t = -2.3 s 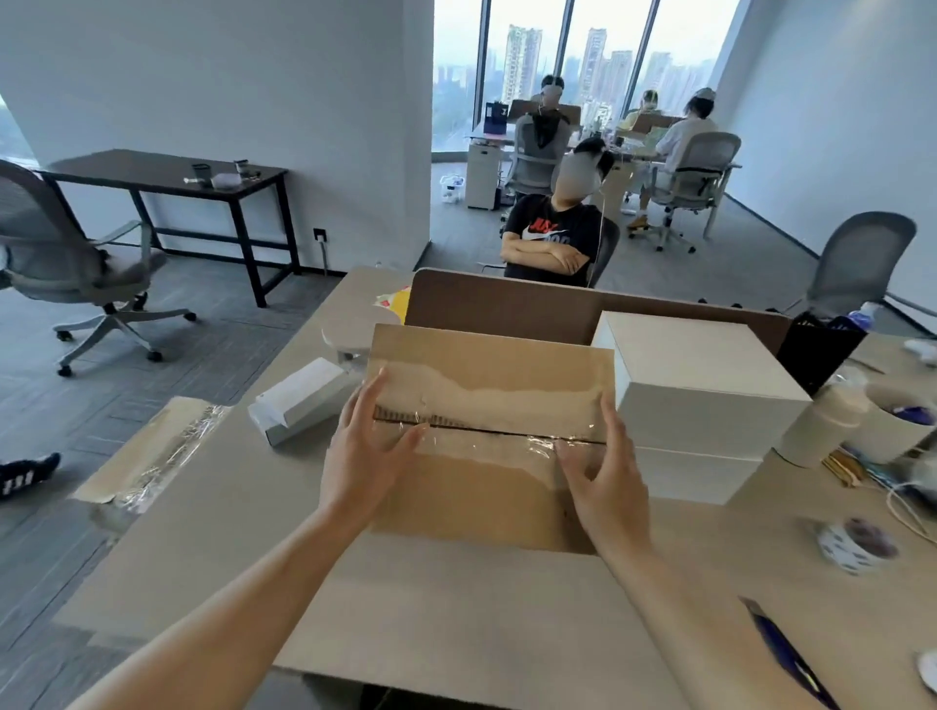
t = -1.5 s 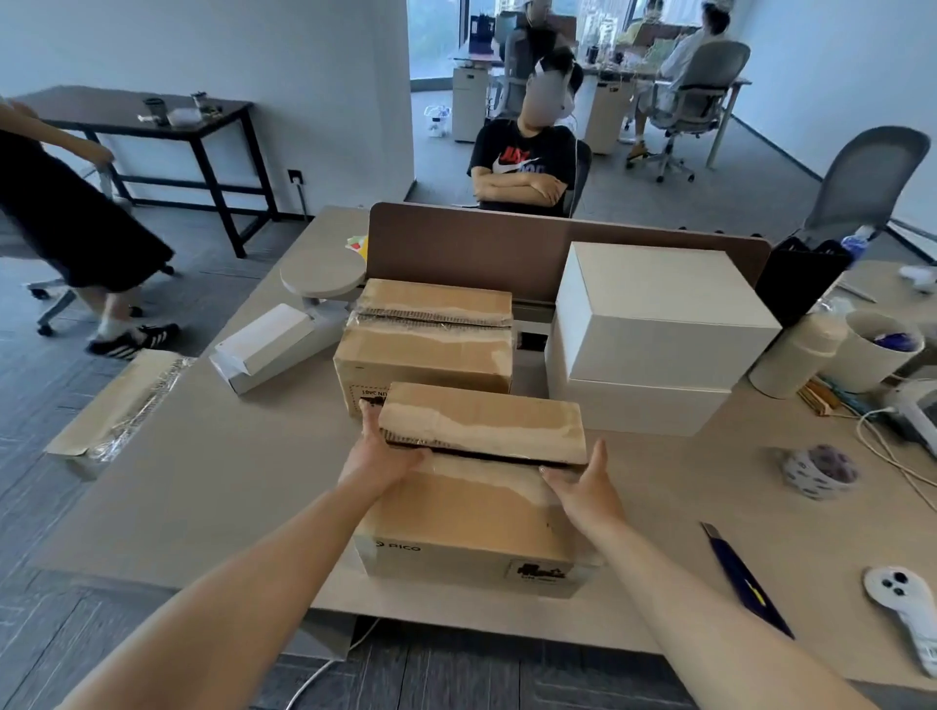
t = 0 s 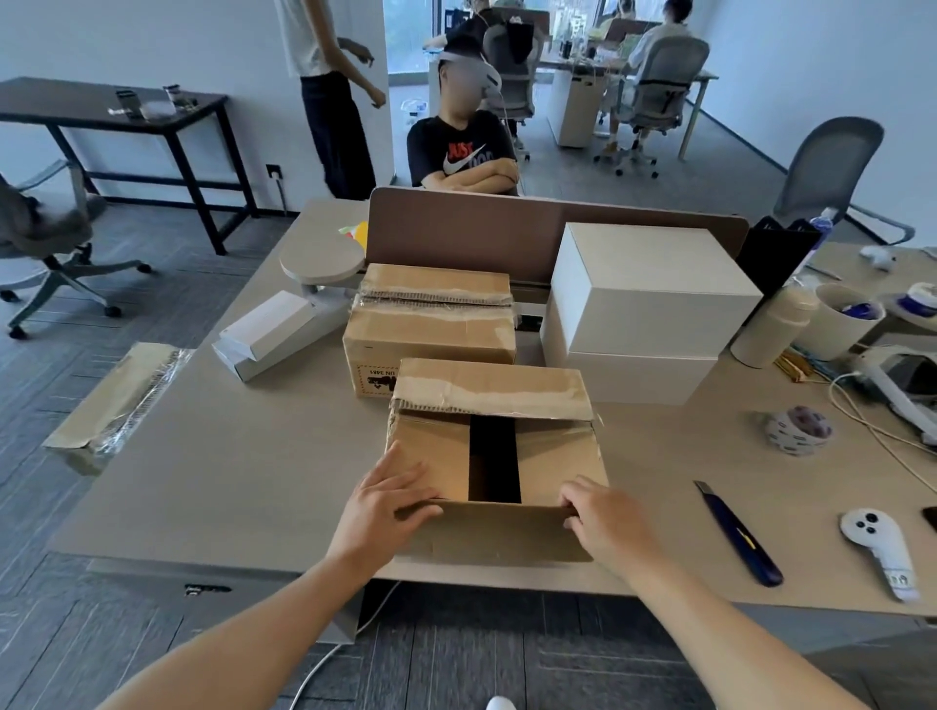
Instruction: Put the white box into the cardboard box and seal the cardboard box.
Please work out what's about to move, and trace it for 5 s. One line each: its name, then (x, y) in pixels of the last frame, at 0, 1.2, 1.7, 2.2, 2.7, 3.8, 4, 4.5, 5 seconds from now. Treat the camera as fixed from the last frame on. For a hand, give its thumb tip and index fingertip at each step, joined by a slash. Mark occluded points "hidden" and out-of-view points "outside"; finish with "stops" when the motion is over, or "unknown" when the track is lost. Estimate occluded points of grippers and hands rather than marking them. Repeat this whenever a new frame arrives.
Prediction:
brown cardboard box: (493, 468) (491, 479) (486, 478) (460, 484) (459, 487) (485, 484) (483, 484) (457, 477) (439, 469)
left hand: (438, 506)/(438, 487) (486, 449)/(413, 392) (435, 434)/(412, 395) (303, 425)/(315, 423) (403, 426)/(369, 404) (385, 446)/(390, 393) (384, 447)/(394, 396) (423, 399)/(409, 387) (634, 236)/(611, 206)
right hand: (566, 519)/(567, 514) (570, 360)/(568, 364) (558, 333)/(577, 319) (500, 391)/(531, 353) (467, 433)/(523, 360) (587, 421)/(604, 397) (575, 448)/(588, 422) (580, 424)/(588, 418) (707, 246)/(702, 234)

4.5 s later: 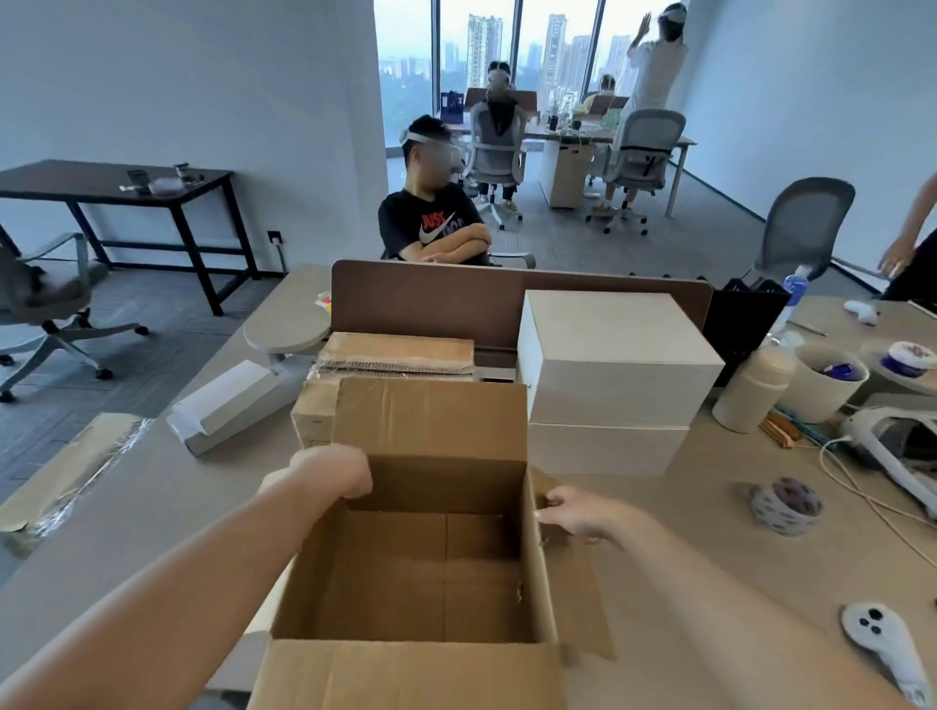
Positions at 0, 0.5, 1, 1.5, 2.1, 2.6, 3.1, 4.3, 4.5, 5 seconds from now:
brown cardboard box: (425, 556) (405, 547) (405, 547) (405, 547) (405, 547) (405, 547) (405, 547) (439, 569) (442, 565) (443, 547)
white box: (615, 356) (615, 356) (616, 349) (642, 317) (538, 365) (438, 500) (420, 529) (429, 531) stops
left hand: (361, 482)/(351, 467) (584, 306)/(560, 276) (575, 314)/(531, 298) (595, 278)/(547, 257) (465, 310)/(406, 268) (358, 446)/(311, 400) (342, 494)/(295, 455) (303, 527)/(218, 517) (284, 522)/(222, 483) (385, 557)/(377, 512)
right hand: (532, 508)/(545, 499) (661, 314)/(656, 302) (662, 322)/(685, 308) (700, 288)/(723, 275) (621, 334)/(669, 302) (516, 466)/(575, 426) (490, 507)/(543, 474) (543, 542)/(624, 482) (577, 515)/(611, 458) (448, 549)/(463, 523)

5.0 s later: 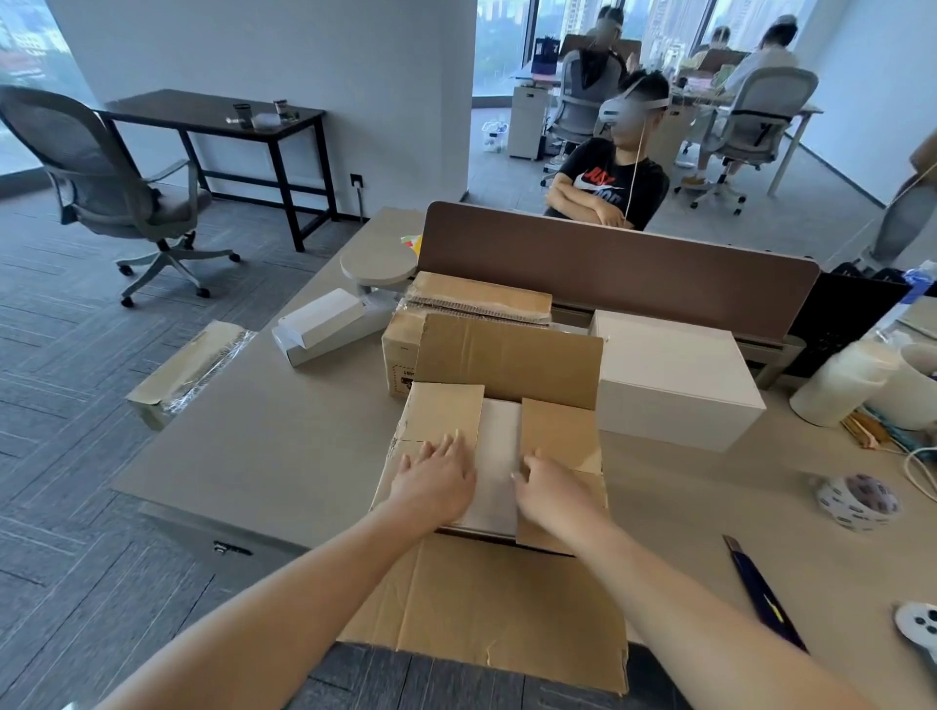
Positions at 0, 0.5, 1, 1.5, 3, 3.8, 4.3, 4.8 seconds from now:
brown cardboard box: (495, 483) (497, 475) (497, 475) (498, 479) (487, 473) (489, 491) (477, 490) (459, 477)
left hand: (462, 466)/(456, 430) (479, 542)/(471, 474) (434, 651)/(461, 533) (462, 463)/(451, 467) (498, 331)/(494, 311) (478, 455)/(485, 435) (481, 455)/(478, 447) (710, 443)/(695, 442)
right hand: (517, 470)/(531, 454) (486, 545)/(504, 478) (517, 670)/(492, 546) (524, 479)/(554, 488) (556, 343)/(564, 327) (533, 471)/(523, 442) (547, 477)/(528, 454) (755, 478)/(738, 463)

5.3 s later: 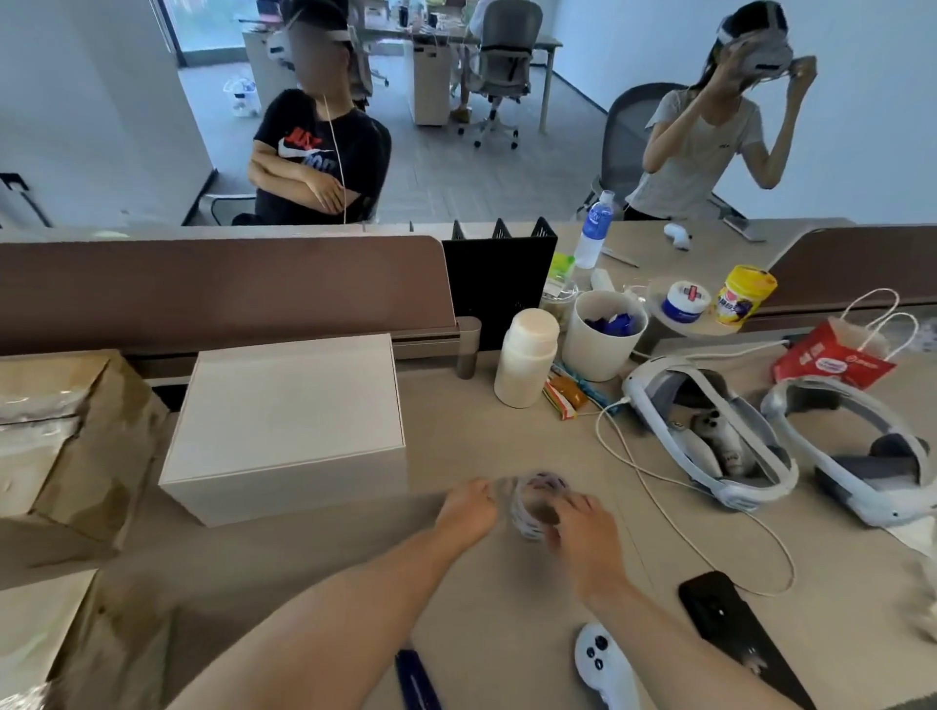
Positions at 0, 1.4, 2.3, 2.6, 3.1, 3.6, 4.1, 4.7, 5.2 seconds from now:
roll of clear packing tape: (539, 505) outside outside outside outside outside outside outside outside
left hand: (488, 495)/(495, 491) outside outside outside outside outside outside outside outside
right hand: (553, 531)/(542, 500) outside outside outside outside outside outside outside outside

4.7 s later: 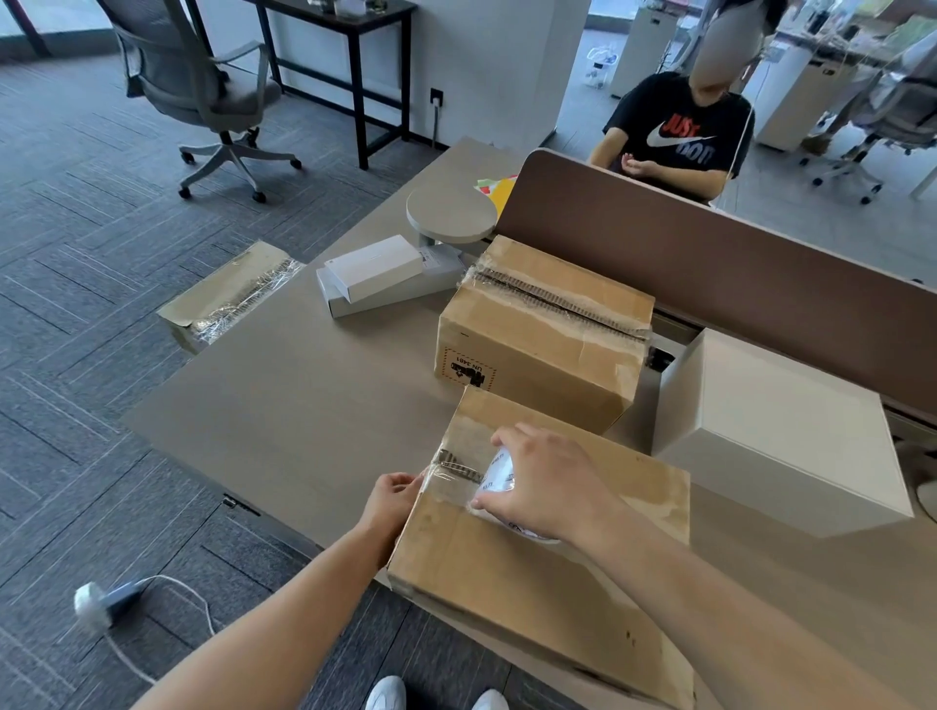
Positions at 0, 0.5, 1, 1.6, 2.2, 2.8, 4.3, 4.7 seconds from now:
roll of clear packing tape: (511, 495) (512, 491) (514, 491) (528, 490) (611, 528) (595, 524) (611, 525) (683, 558)
left hand: (432, 477)/(418, 481) (426, 451)/(446, 444) (465, 484)/(442, 429) (486, 527)/(468, 441) (490, 532)/(473, 441) (487, 517)/(471, 458) (574, 582)/(555, 479) (580, 591)/(554, 480)
right hand: (464, 494)/(489, 438) (466, 495)/(488, 424) (478, 497)/(514, 439) (505, 509)/(550, 447) (606, 543)/(594, 473) (569, 543)/(580, 466) (600, 557)/(625, 501) (663, 595)/(658, 499)

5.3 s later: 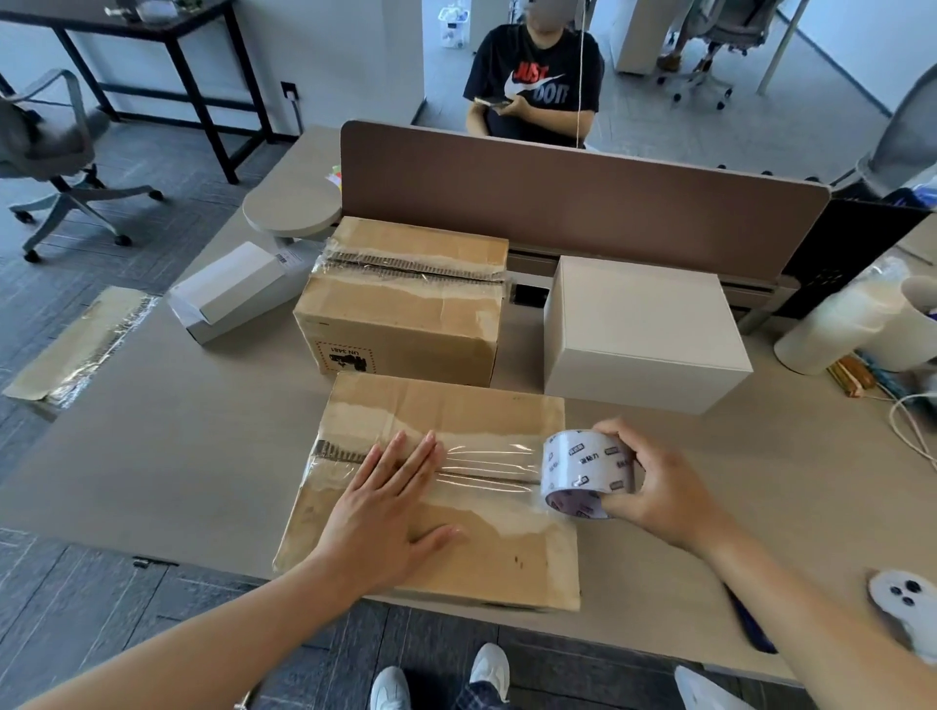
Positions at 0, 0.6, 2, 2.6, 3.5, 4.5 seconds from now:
roll of clear packing tape: (587, 473) (628, 499) (613, 511) (638, 515) (642, 524) (659, 521)
blue utility knife: (751, 622) (751, 622) (751, 622) (751, 622) (751, 622) (754, 582)
left hand: (460, 524)/(438, 441) (463, 527)/(440, 440) (579, 519)/(517, 447) (586, 534)/(601, 468) (617, 535)/(612, 465) (643, 514)/(632, 504)
right hand: (589, 504)/(588, 449) (617, 529)/(607, 473) (608, 540)/(607, 485) (636, 542)/(649, 505) (649, 553)/(642, 495) (732, 586)/(730, 552)

